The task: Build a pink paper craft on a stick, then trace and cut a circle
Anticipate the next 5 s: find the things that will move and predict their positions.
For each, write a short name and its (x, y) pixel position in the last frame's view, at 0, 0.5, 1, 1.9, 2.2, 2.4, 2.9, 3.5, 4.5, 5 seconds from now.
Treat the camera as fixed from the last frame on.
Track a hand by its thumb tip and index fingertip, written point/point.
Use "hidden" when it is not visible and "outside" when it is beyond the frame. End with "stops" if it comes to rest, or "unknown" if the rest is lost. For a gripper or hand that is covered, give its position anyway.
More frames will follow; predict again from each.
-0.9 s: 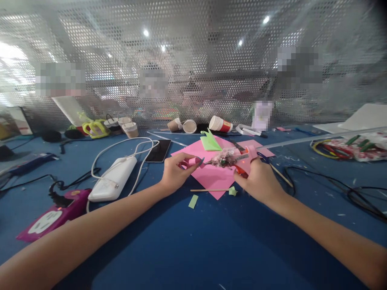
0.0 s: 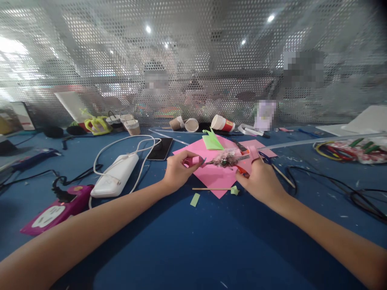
pink hot glue gun: (241, 159) (239, 159) (237, 160) (237, 159) (237, 158) (236, 159) (234, 159) (233, 159) (236, 158) (285, 133)
right hand: (237, 169)/(243, 168) (236, 170)/(240, 165) (238, 171)/(241, 167) (241, 170)/(244, 165) (242, 170)/(244, 164) (241, 171)/(242, 163) (240, 171)/(242, 161) (239, 171)/(241, 160) (244, 169)/(245, 161) (276, 146)/(293, 140)

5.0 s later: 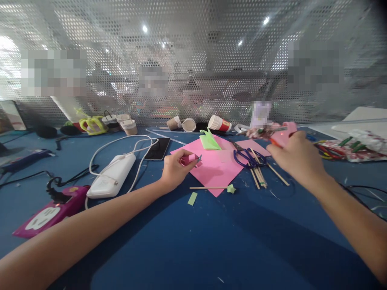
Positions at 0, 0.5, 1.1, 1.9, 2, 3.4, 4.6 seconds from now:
pink hot glue gun: (278, 133) (290, 146) (305, 163) stops
curled pink paper strip: (191, 159) (191, 158) (191, 154) (193, 158) (195, 159) (198, 163) (200, 167)
wooden stick with green paper star: (212, 188) (212, 188) (213, 184) (222, 161) (218, 161) (206, 177) (201, 181)
left hand: (198, 160)/(195, 158) (197, 160)/(194, 158) (200, 159)/(195, 158) (202, 162)/(198, 161) (205, 165)/(201, 164) (207, 171)/(200, 167) (209, 175)/(204, 172)

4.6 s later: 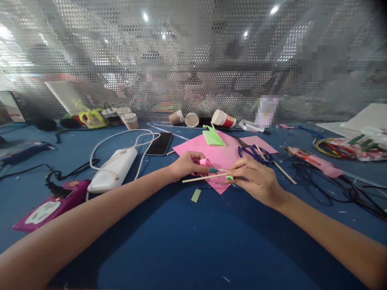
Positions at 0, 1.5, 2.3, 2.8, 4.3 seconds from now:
curled pink paper strip: (204, 163) (204, 160) (205, 162) (205, 162) (214, 170)
wooden stick with green paper star: (207, 177) (203, 175) (202, 179) (201, 180) (216, 176)
right hand: (230, 178)/(228, 180) (225, 178)/(222, 177) (226, 178)/(219, 179) (225, 179)/(218, 180) (224, 177)/(223, 168)

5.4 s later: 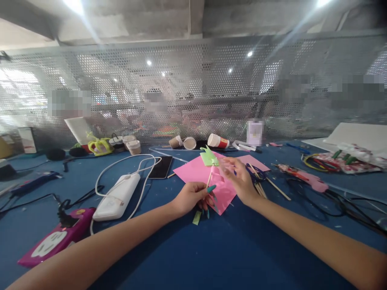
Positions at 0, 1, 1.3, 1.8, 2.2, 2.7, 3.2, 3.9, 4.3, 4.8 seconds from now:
curled pink paper strip: (219, 176) (217, 174) (217, 174) (218, 176) (221, 177) (210, 174) (208, 174) (204, 177) stops
wooden stick with green paper star: (210, 178) (217, 186) (217, 186) (218, 186) (217, 186) (213, 181) (217, 183) (217, 185) stops
left hand: (215, 188)/(213, 197) (222, 198)/(220, 206) (221, 199)/(216, 206) (222, 198)/(216, 207) (223, 198)/(217, 206) (220, 193)/(215, 199) (219, 196)/(214, 202) (215, 198)/(211, 207) stops
right hand: (224, 168)/(223, 162) (216, 175)/(217, 173) (216, 176)/(218, 175) (217, 176)/(220, 177) (217, 177)/(218, 166) (216, 177)/(228, 167) (217, 175)/(221, 181) (217, 178)/(220, 183) (217, 179)/(220, 183) (217, 182)/(222, 185)

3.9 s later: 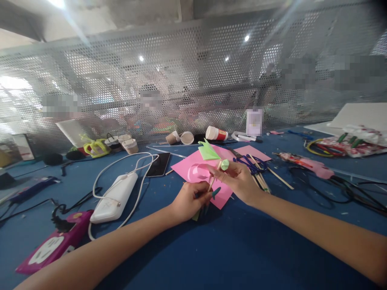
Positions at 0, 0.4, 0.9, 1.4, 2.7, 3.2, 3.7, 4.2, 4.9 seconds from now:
pink hot glue gun: (307, 164) (307, 164) (307, 164) (307, 164) (307, 164) (302, 148) (299, 139) (258, 139) (240, 154)
curled pink paper strip: (199, 172) (198, 174) (201, 174) (204, 171) (210, 166) (199, 160) (202, 176) (202, 168) (203, 170)
wooden stick with green paper star: (213, 180) (213, 182) (213, 184) (213, 181) (198, 168) (205, 169) (210, 175) (209, 173) (207, 174)
left hand: (212, 194)/(209, 203) (212, 192)/(209, 202) (212, 195)/(208, 204) (216, 193)/(210, 203) (203, 173)/(205, 182) (196, 175)/(198, 180) (194, 177)/(200, 179) (196, 176)/(199, 178) (197, 176)/(200, 177)
right hand: (211, 173)/(216, 178) (211, 175)/(215, 178) (211, 177)/(218, 180) (210, 181)/(217, 176) (224, 169)/(232, 163) unknown

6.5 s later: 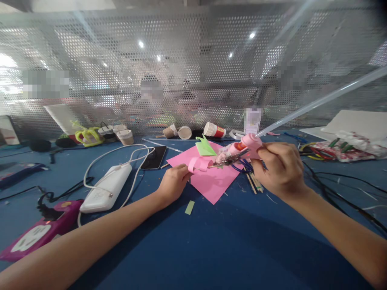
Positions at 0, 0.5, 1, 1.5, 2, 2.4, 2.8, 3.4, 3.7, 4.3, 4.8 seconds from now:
pink hot glue gun: (241, 150) (270, 128) (274, 156) (286, 158) stops
curled pink paper strip: (198, 164) (198, 163) (199, 155) (199, 159) (201, 163) (202, 165) (206, 170) (206, 172) (205, 167) (211, 167) (208, 167)
wooden stick with green paper star: (202, 169) (204, 167) (202, 162) (205, 165) (209, 169) (210, 170) (217, 176) (220, 178) (214, 172) (212, 172) (214, 176)
left hand: (191, 171)/(192, 175) (190, 171)/(192, 174) (193, 171)/(193, 180) (206, 176)/(204, 187) (205, 181)/(203, 192) (207, 181)/(202, 195) (212, 186)/(203, 201) (214, 188)/(203, 206) (213, 183)/(206, 197) (213, 183)/(211, 193) (210, 188)/(205, 201)
right hand: (254, 155)/(250, 154) (264, 141)/(278, 131) (266, 150)/(280, 141) (220, 184)/(219, 163) (225, 181)/(224, 155) (224, 173)/(218, 155) (221, 172)/(222, 165) (221, 172)/(222, 165) (222, 174)/(227, 163) (222, 178)/(221, 175) (212, 188)/(213, 175)

